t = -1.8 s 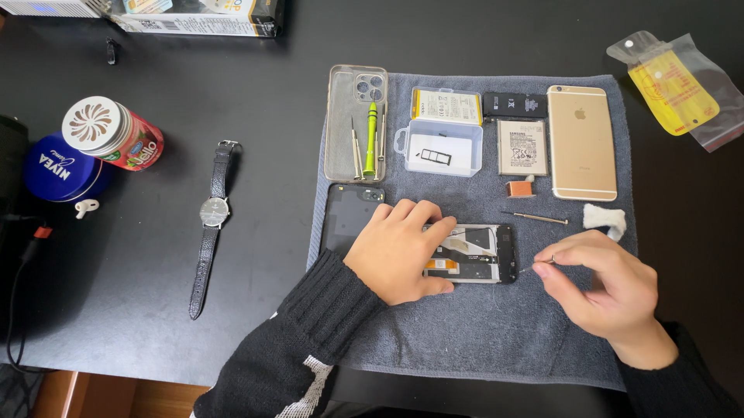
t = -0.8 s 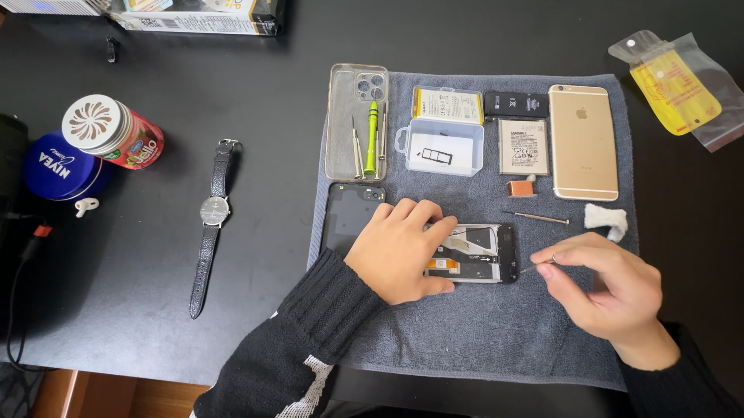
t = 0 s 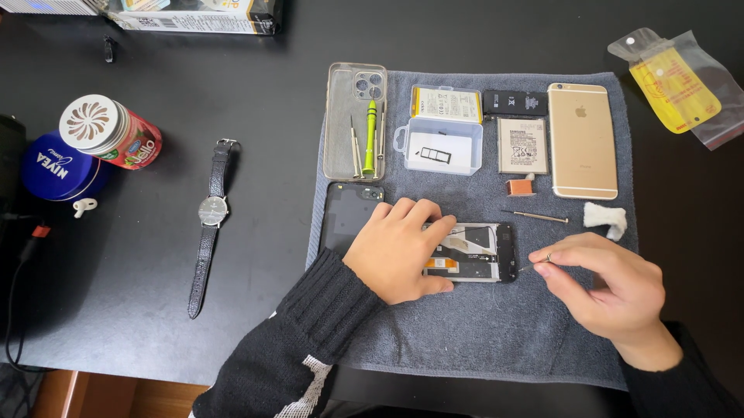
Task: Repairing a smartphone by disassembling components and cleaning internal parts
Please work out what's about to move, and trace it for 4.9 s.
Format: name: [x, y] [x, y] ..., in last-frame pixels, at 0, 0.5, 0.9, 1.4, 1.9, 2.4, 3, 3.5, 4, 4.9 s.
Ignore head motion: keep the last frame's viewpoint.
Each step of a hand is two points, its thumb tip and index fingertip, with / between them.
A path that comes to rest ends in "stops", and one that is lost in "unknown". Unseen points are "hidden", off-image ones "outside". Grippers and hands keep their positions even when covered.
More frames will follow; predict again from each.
small silver precision screwdriver: [538, 262] [541, 260] [556, 255] [552, 179] [434, 129] [437, 131] [442, 130] [486, 219] [480, 247] [478, 246]
opened black smartphone with exposed internals: [457, 252] [454, 251] [454, 252] [465, 258] [470, 260] [470, 259] [472, 260] [479, 263] stops
left hand: [448, 289]/[452, 224] [424, 300]/[444, 216] [397, 287]/[404, 221] [417, 289]/[420, 227] [423, 286]/[425, 224] [426, 284]/[428, 222] [425, 287]/[427, 225] [435, 295]/[431, 230] [434, 303]/[433, 235] [434, 301]/[431, 235]
right hand: [539, 265]/[553, 262] [542, 264]/[560, 258] [565, 249]/[588, 242] [550, 171]/[574, 168] [440, 117]/[453, 113] [446, 121]/[457, 114] [447, 119]/[465, 109] [507, 205]/[518, 204] [491, 243]/[501, 235] [486, 244]/[493, 235]

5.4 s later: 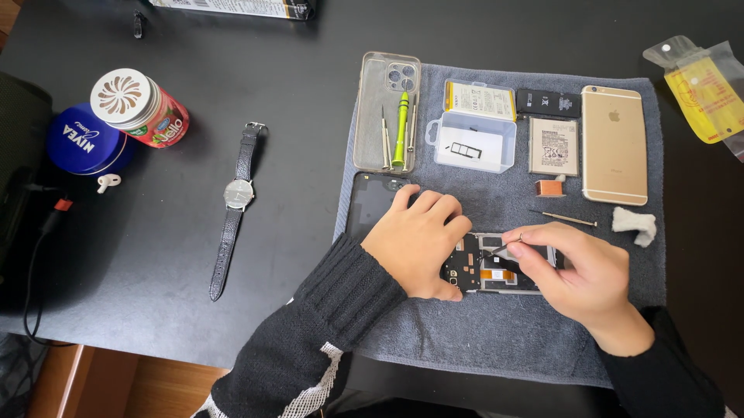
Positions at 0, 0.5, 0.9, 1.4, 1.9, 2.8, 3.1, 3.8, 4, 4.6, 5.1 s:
right hand: [513, 243]/[521, 237] [507, 250]/[517, 249] [504, 253]/[515, 247] [507, 251]/[516, 244] [505, 253]/[520, 246] [506, 253]/[513, 250] [504, 251]/[515, 250] [503, 252]/[515, 250] [509, 251]/[514, 250] stops

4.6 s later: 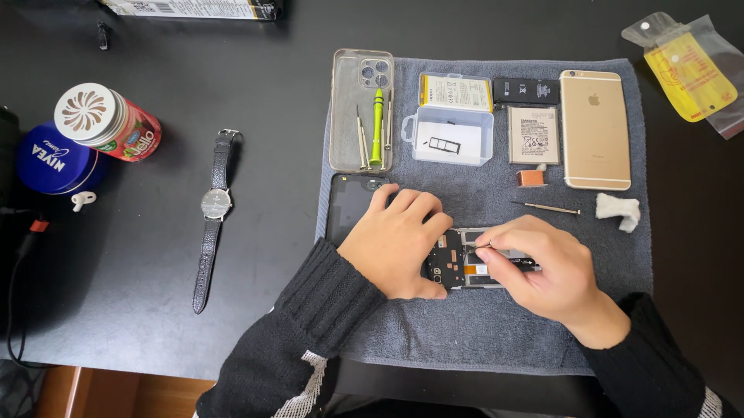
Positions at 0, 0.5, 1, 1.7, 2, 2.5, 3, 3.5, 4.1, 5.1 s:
small silver precision screwdriver: [478, 246] [478, 245] [479, 244] [506, 234] [599, 200] [589, 199] [582, 193] [562, 204] stops
white cleaning wipe: [620, 209] [620, 209] [620, 209] [620, 209] [620, 209] hidden hidden hidden [616, 224] [473, 263]
left hand: [444, 297]/[435, 233] [444, 297]/[435, 233] [444, 299]/[434, 234] [440, 298]/[445, 223] [439, 302]/[445, 226] [434, 295]/[448, 229] [423, 292]/[450, 231] stops
right hand: [482, 247]/[489, 245] [483, 245]/[488, 242] [485, 241]/[489, 241] [516, 226]/[534, 213] [594, 198]/[617, 182] [594, 220]/[595, 224] [595, 193]/[597, 183] [597, 203]/[594, 180] [606, 232]/[621, 243] [481, 271]/[481, 272]

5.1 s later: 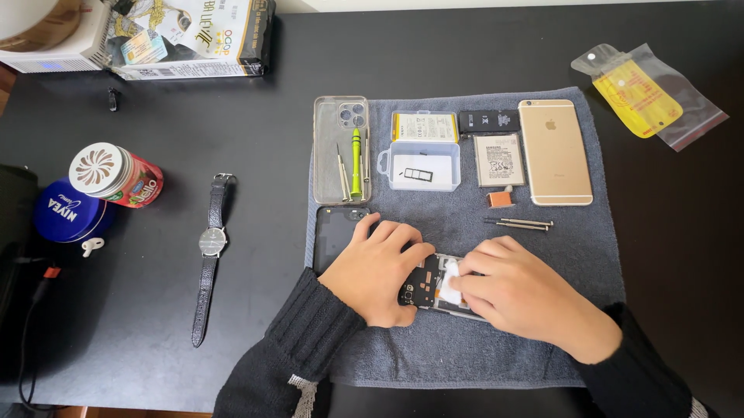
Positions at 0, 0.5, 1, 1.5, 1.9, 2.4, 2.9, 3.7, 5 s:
white cleaning wipe: [451, 282] [474, 275] [490, 269] [498, 278] [510, 291] [477, 281] [467, 309] [462, 307] [461, 312]
right hand: [459, 290]/[459, 291] [481, 280]/[502, 286] [499, 271]/[517, 279] [496, 270]/[517, 281] [503, 279]/[529, 289] [481, 292]/[471, 290] [467, 301]/[464, 309] [469, 323]/[469, 315] [470, 312]/[465, 312]

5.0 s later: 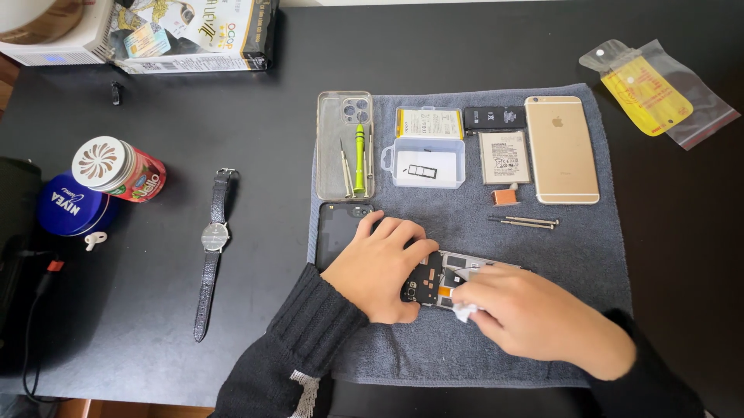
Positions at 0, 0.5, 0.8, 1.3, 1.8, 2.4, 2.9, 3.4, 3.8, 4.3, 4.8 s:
white cleaning wipe: [464, 310] [502, 274] [493, 307] [496, 283] [495, 292] [456, 262] [450, 263] [492, 256] [498, 280] [475, 301] [457, 304]
opened black smartphone with exposed internals: [452, 281] [467, 286] [466, 285] [467, 285] [467, 286] [465, 288] [460, 288] [467, 288] [467, 288] [465, 287] [454, 285]
right hand: [473, 310]/[468, 310] [505, 279]/[493, 277] [504, 305]/[491, 314] [509, 285]/[501, 290] [507, 293]/[501, 303] [469, 261]/[459, 268] [461, 262]/[459, 273] [500, 258]/[493, 265] [493, 281]/[494, 285] [483, 305]/[476, 308] [465, 307]/[459, 310]

